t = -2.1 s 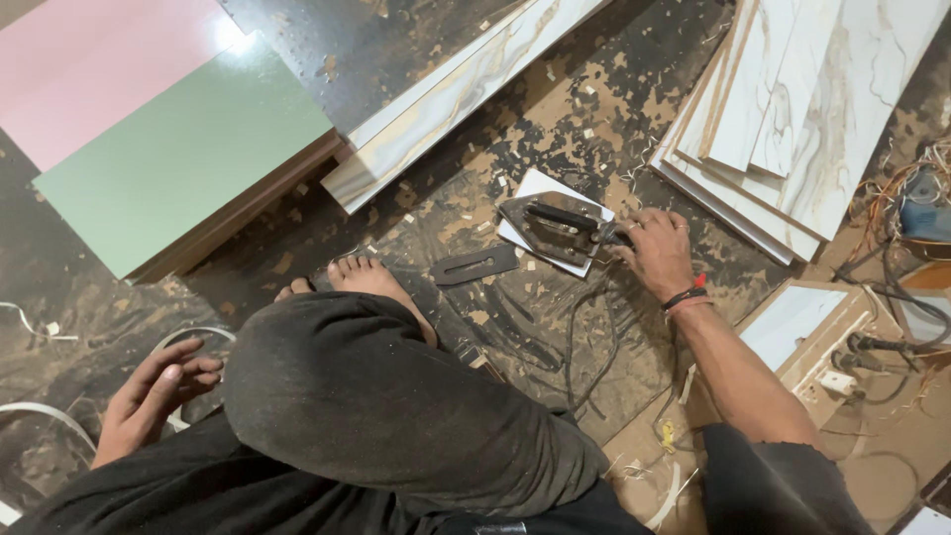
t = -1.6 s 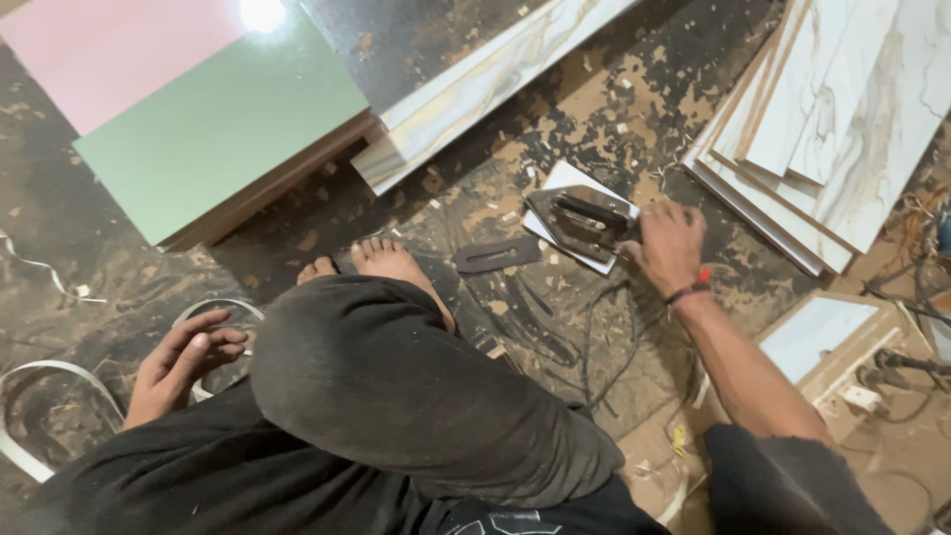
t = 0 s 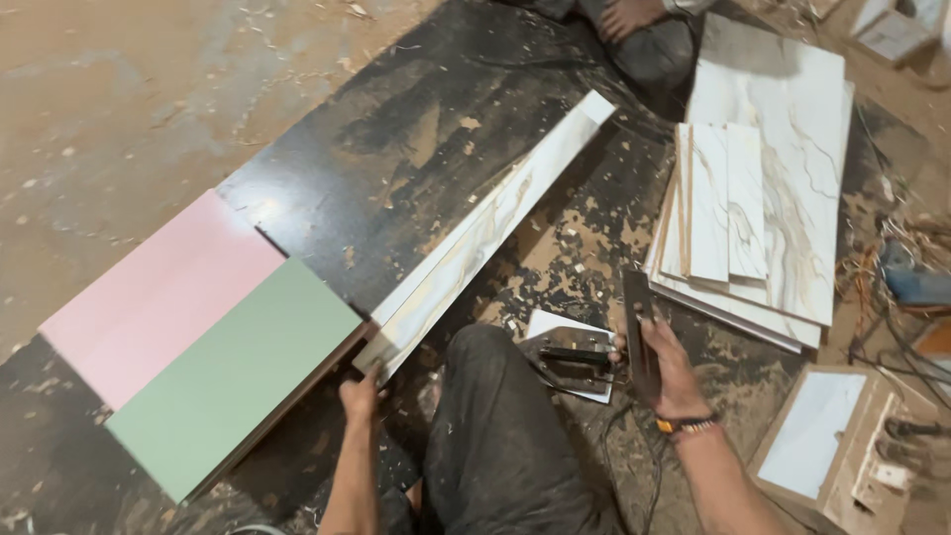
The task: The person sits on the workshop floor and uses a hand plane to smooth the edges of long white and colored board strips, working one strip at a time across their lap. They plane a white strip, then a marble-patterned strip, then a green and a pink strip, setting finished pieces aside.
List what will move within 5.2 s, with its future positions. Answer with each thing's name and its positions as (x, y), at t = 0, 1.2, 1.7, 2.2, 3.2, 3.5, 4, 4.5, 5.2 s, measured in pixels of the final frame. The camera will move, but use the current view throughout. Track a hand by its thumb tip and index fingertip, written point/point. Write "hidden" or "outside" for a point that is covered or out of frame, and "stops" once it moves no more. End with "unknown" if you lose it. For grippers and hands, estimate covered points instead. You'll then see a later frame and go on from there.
dark slotted metal plane blade: (640, 334) (596, 369) (627, 409) (649, 439) (617, 418) (612, 411) (601, 392) (643, 337) (614, 312)
long white marble-patterned board strip: (490, 238) hidden outside outside outside outside outside outside outside
right hand: (646, 318)/(635, 305) (598, 357)/(589, 329) (601, 389)/(591, 361) (621, 408)/(596, 389) (588, 400)/(580, 388) (582, 395)/(573, 384) (576, 378)/(566, 370) (572, 378)/(560, 373) (572, 379)/(565, 378)

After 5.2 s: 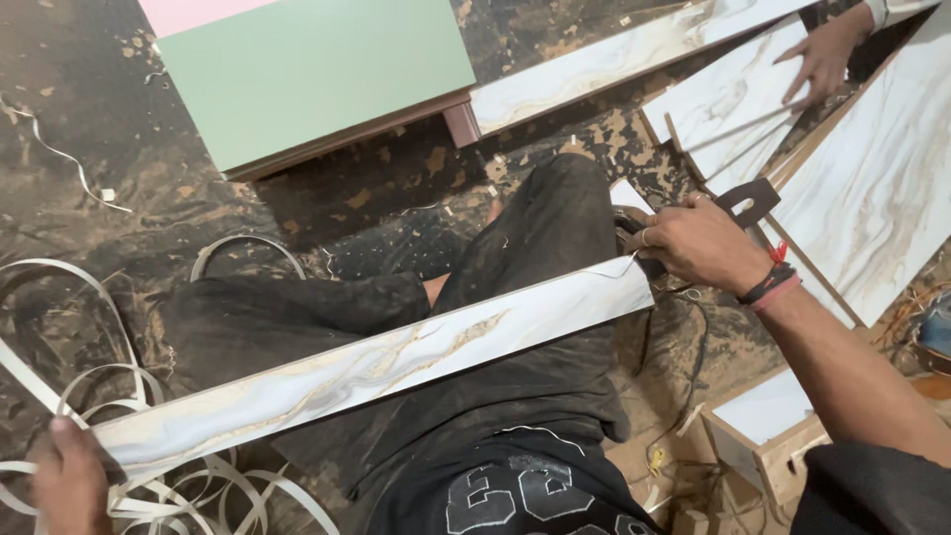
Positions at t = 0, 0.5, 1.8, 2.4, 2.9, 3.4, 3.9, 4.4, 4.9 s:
dark slotted metal plane blade: (728, 211) (746, 223) (298, 167) (331, 150) (468, 188) (612, 241) (705, 276) (665, 289) (690, 259)
long white marble-patterned board strip: (379, 364) (400, 325) (477, 315) (494, 311) (494, 251) (282, 184) (414, 353) (422, 344) (394, 353)
left hand: (91, 416)/(71, 413) (121, 369)/(106, 350) (307, 319)/(281, 279) (303, 310)/(283, 274) (452, 304)/(438, 248) (206, 9)/outside (405, 364)/(397, 332) (488, 353)/(473, 277) (486, 345)/(475, 275)
right hand: (646, 254)/(635, 251) (686, 261)/(658, 260) (273, 275)/(259, 282) (309, 261)/(275, 254) (437, 220)/(461, 202) outside (713, 262)/(703, 253) (666, 265)/(661, 250) (647, 229)/(640, 219)

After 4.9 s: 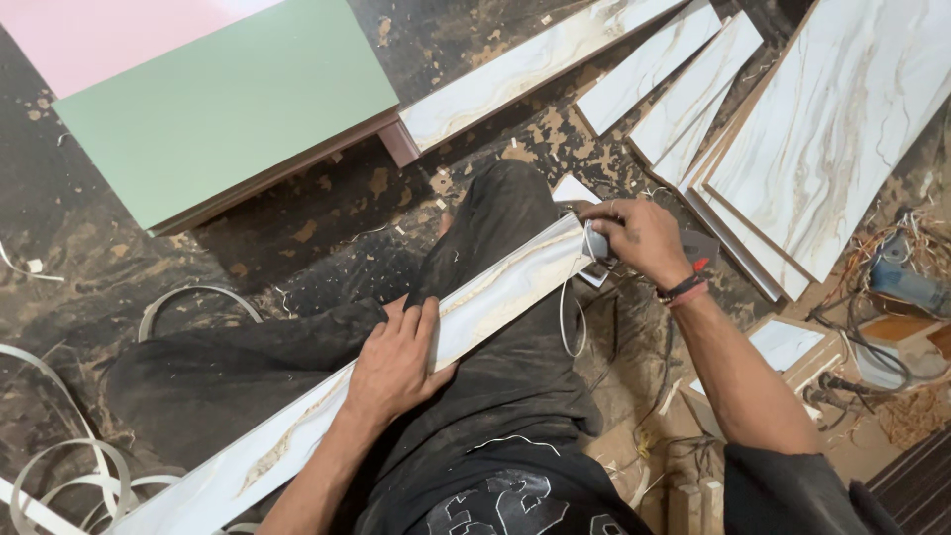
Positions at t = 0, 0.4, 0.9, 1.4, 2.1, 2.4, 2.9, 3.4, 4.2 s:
dark slotted metal plane blade: (639, 248) (676, 217) (659, 169) (651, 165) (675, 213) (677, 206) (675, 197) (672, 188) (391, 306)
long white marble-patterned board strip: (357, 389) (339, 400) (324, 413) (325, 417) (323, 397) (322, 397) (320, 395) (346, 383) (358, 364)
left hand: (451, 364)/(429, 297) (450, 363)/(429, 297) (451, 367)/(432, 299) (450, 367)/(432, 299) (447, 366)/(437, 299) (449, 369)/(438, 301) (453, 372)/(441, 299) (43, 460)/(56, 450) (162, 414)/(108, 369)
right hand: (594, 225)/(586, 215) (583, 212)/(573, 204) (581, 212)/(570, 215) (574, 215)/(569, 221) (596, 226)/(590, 219) (597, 226)/(590, 220) (553, 255)/(538, 260) (590, 228)/(584, 221) (388, 298)/(367, 305)

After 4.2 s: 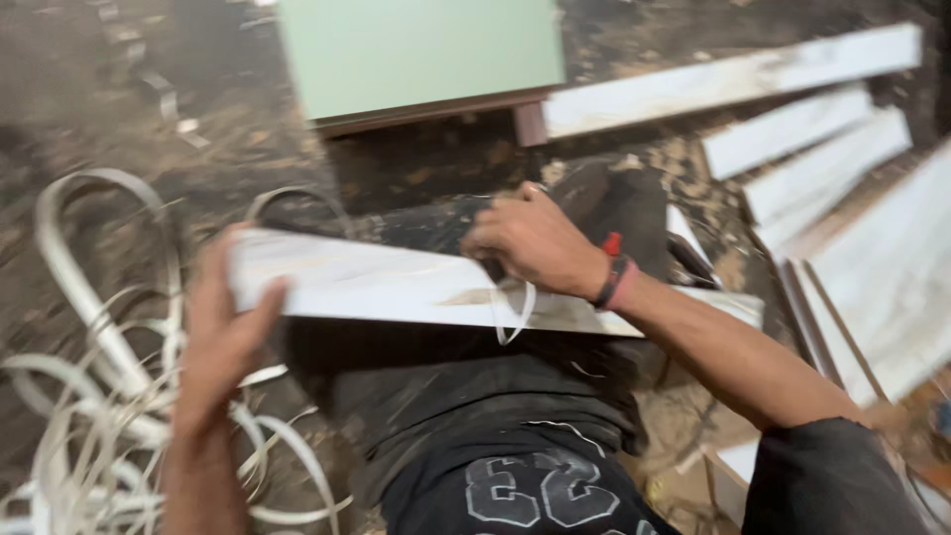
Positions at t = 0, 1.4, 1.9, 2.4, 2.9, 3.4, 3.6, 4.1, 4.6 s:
dark slotted metal plane blade: (498, 265) (379, 172) (642, 319) (834, 317) (762, 305) (690, 294) (618, 326) (614, 312) (714, 333)
long white marble-patterned board strip: (490, 294) (521, 279) (529, 310) (697, 283) (828, 290) outside stops
long white marble-patterned board strip: (736, 79) (736, 79) (736, 79) (736, 79) (736, 79) (736, 79) (754, 74) (741, 97) (527, 261)
left hand: (280, 284)/(252, 227) (358, 278)/(340, 236) (315, 254)/(312, 271) (567, 338)/(571, 323) (706, 339)/(695, 312) (580, 141)/(591, 111) (593, 135)/(614, 51) (602, 181)/(579, 129) (389, 299)/(379, 261)
right hand: (497, 256)/(476, 256) (360, 147)/(349, 112) (563, 337)/(570, 272) (764, 282)/(776, 235) (816, 331)/(789, 319) (672, 293)/(678, 278) (596, 308)/(621, 299) (597, 295)/(620, 291) (714, 310)/(720, 304)

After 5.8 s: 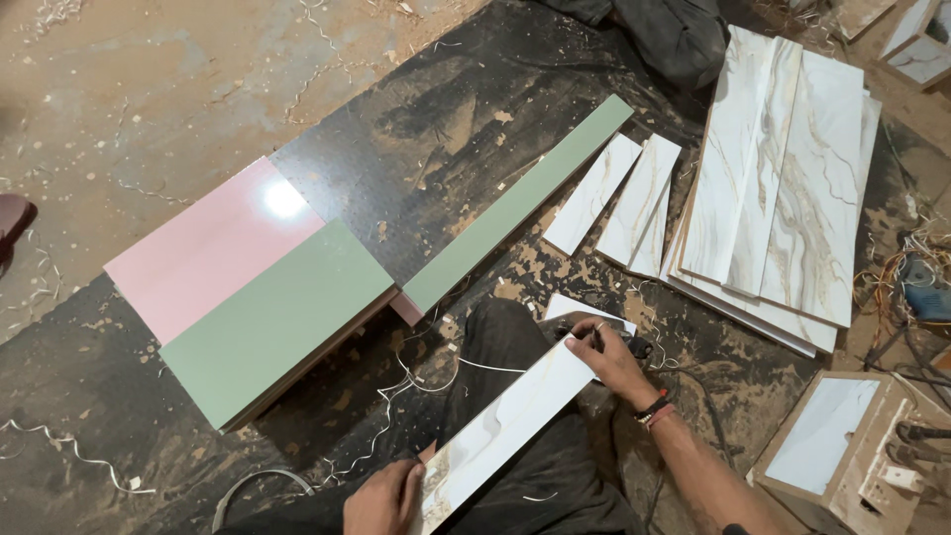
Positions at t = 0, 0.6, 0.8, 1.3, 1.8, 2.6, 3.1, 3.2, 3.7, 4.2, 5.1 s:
dark slotted metal plane blade: (602, 342) (619, 288) hidden hidden hidden hidden hidden hidden (700, 332) (706, 324) (712, 325)
left hand: (422, 469)/(417, 464) (440, 453)/(435, 445) (413, 473)/(404, 466) (419, 473)/(410, 453) (426, 474)/(417, 451) (482, 503)/(467, 439) (486, 493)/(464, 424) (484, 493)/(458, 426) (484, 493)/(455, 424) (480, 492)/(459, 426) (471, 501)/(451, 427)
right hand: (564, 338)/(570, 329) (587, 287)/(603, 262) (635, 263)/(665, 222) (662, 284)/(677, 253) (612, 279)/(626, 239) (677, 247)/(680, 272) (655, 261)/(664, 286) (662, 276)/(679, 302) (666, 281)/(676, 291) (683, 277)/(698, 256) (681, 286)/(720, 264)

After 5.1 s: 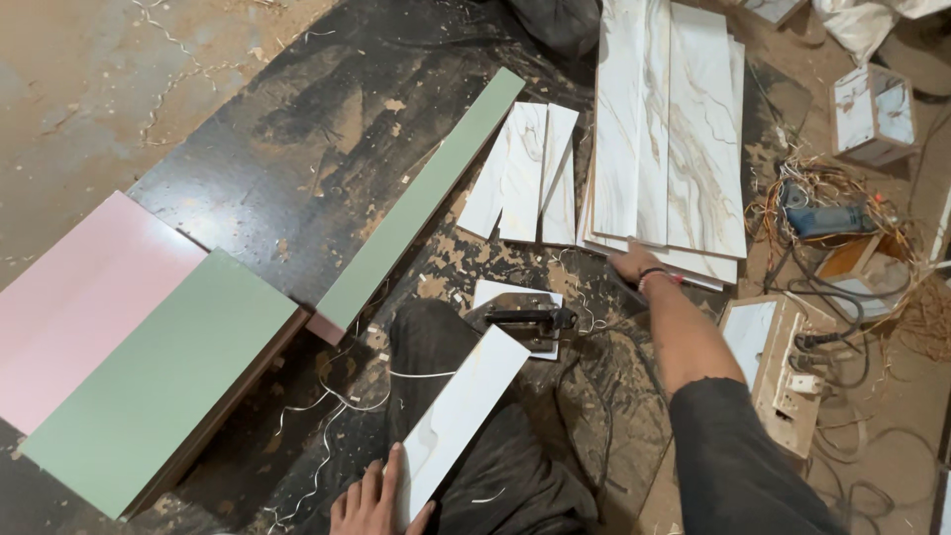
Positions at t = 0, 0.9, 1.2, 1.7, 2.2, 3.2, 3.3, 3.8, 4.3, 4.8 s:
dark slotted metal plane blade: (627, 282) hidden hidden hidden (593, 302) (538, 348) (545, 344) (540, 329) (529, 330) (620, 366)
long white marble-patterned board strip: (426, 453) (430, 429) (427, 436) (424, 435) (413, 459) outside outside outside outside (378, 509)
left hand: (429, 508)/(395, 439) (432, 488)/(399, 423) (417, 496)/(376, 442) (423, 501)/(383, 439) (445, 474)/(402, 411) (459, 463)/(417, 409) (462, 465)/(418, 409) (463, 466)/(420, 410) (462, 467)/(421, 412) (454, 480)/(412, 422)
right hand: (594, 251)/(626, 223) (622, 214)/(642, 205) (614, 254)/(661, 223) (601, 244)/(633, 222) (563, 260)/(551, 260) (526, 329)/(525, 322) (529, 329)/(527, 326) (523, 317)/(518, 309) (514, 313)/(507, 309) (598, 344)/(591, 344)

